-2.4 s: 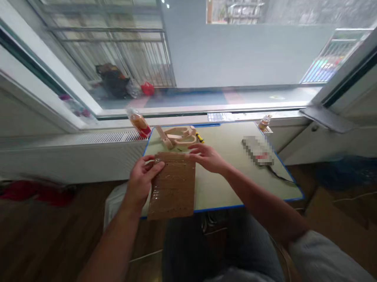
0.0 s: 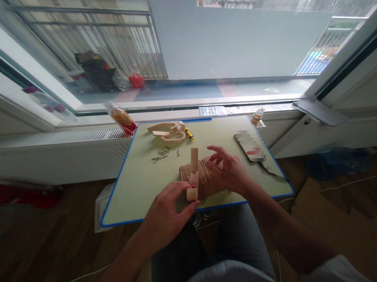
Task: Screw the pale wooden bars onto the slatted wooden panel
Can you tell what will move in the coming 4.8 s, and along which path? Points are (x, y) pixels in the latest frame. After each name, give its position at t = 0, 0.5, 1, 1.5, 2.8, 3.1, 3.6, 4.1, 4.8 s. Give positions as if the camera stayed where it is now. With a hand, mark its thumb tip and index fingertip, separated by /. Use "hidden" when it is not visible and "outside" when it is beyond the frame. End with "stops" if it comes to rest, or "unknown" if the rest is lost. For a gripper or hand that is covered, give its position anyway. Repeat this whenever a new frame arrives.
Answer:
pale curved wooden bar with two holes: (194, 173) (194, 175) (192, 170) (189, 172) (190, 173) (190, 173) (190, 173) (190, 173) (205, 186)
yellow and black screwdriver: (190, 134) (190, 134) (190, 134) (190, 134) (189, 133) (206, 118) (205, 140) (208, 150) (210, 153)
small metal screw: (178, 153) (178, 153) (178, 153) (178, 153) hidden hidden (185, 171) (188, 171) (164, 173)
left hand: (197, 201)/(197, 190) (195, 206)/(195, 193) (186, 193)/(180, 172) (188, 196)/(180, 174) (177, 150)/(179, 149) (162, 151)/(161, 151) (181, 171)/(182, 170) (183, 173)/(185, 171) (161, 174)/(159, 175)
right hand: (208, 163)/(206, 150) (199, 161)/(198, 154) (190, 156)/(188, 150) (186, 157)/(184, 151) (188, 136)/(193, 137) (207, 120)/(210, 121) (194, 127)/(205, 134) (200, 147)/(202, 149) (208, 166)/(200, 162)

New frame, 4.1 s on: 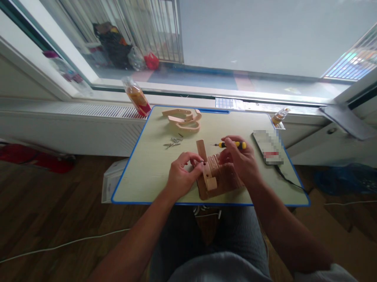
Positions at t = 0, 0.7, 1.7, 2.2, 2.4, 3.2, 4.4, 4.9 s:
pale curved wooden bar with two holes: (206, 165) (219, 181) (211, 176) stops
yellow and black screwdriver: (230, 145) (228, 148) (215, 148) (216, 150) stops
small metal screw: (202, 163) (177, 160) hidden hidden hidden hidden hidden hidden
left hand: (200, 164)/(202, 162) (177, 161)/(174, 161) (197, 170)/(195, 170) (198, 169)/(196, 170) (201, 164)/(201, 164) (207, 165)/(206, 167) stops
right hand: (226, 140)/(225, 143) (227, 162)/(220, 156) (208, 158)/(207, 150) stops

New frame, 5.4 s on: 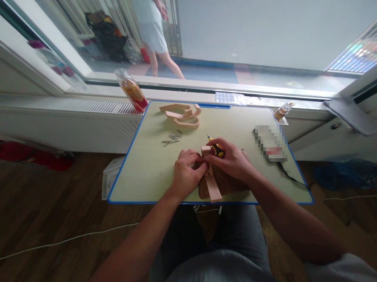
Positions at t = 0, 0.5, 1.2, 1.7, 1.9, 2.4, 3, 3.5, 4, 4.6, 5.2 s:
yellow and black screwdriver: (216, 149) (223, 142) (218, 146) (219, 145) (217, 144) (211, 142) (212, 147) (211, 146) (211, 144) (209, 143) (216, 144)
right hand: (207, 158)/(208, 147) (213, 147)/(216, 138) (213, 149)/(216, 148) (216, 145)/(217, 146) (211, 148)/(213, 146) (208, 146)/(208, 140) (215, 153)/(205, 144) (207, 147)/(208, 145) (206, 146)/(205, 144) (207, 146)/(205, 143) (209, 146)/(211, 144)

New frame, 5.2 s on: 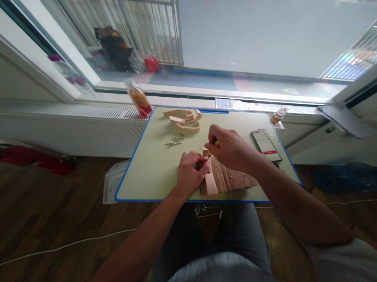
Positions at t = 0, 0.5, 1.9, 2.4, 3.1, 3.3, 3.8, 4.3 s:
right hand: (209, 145)/(211, 144) (208, 147)/(206, 144) (211, 151)/(205, 145) (209, 150)/(205, 143) (206, 149)/(204, 144) (209, 154)/(204, 146) (208, 152)/(207, 143) (208, 151)/(210, 146)

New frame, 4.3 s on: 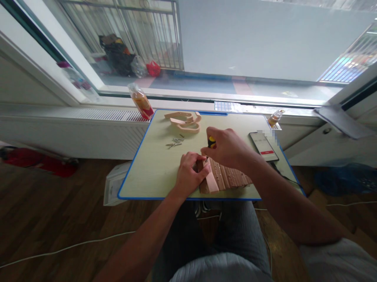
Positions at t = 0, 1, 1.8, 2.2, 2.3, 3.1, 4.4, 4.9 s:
right hand: (206, 149)/(209, 145) (212, 153)/(207, 148) (211, 152)/(206, 147) (210, 155)/(206, 149) (212, 154)/(205, 148) (207, 147)/(207, 142) (204, 148)/(212, 146) (206, 151)/(211, 148)

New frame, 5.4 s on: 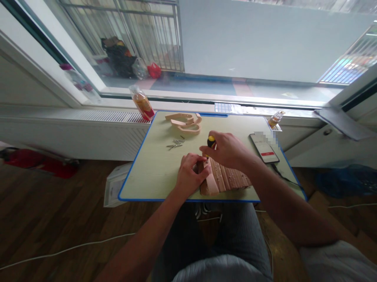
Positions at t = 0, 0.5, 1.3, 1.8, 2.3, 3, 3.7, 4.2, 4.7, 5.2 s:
left hand: (207, 167)/(205, 162) (209, 165)/(208, 158) (211, 163)/(210, 157) (212, 132)/(212, 127) (219, 140)/(218, 133) (217, 143)/(212, 134) (214, 144)/(215, 137) (214, 143)/(213, 137) (216, 148)/(213, 138) (212, 144)/(214, 139)
right hand: (204, 148)/(210, 148) (204, 143)/(207, 144) (206, 147)/(217, 147) (204, 150)/(216, 149) (206, 153)/(213, 150) (206, 152)/(216, 149) (208, 154)/(213, 149) stops

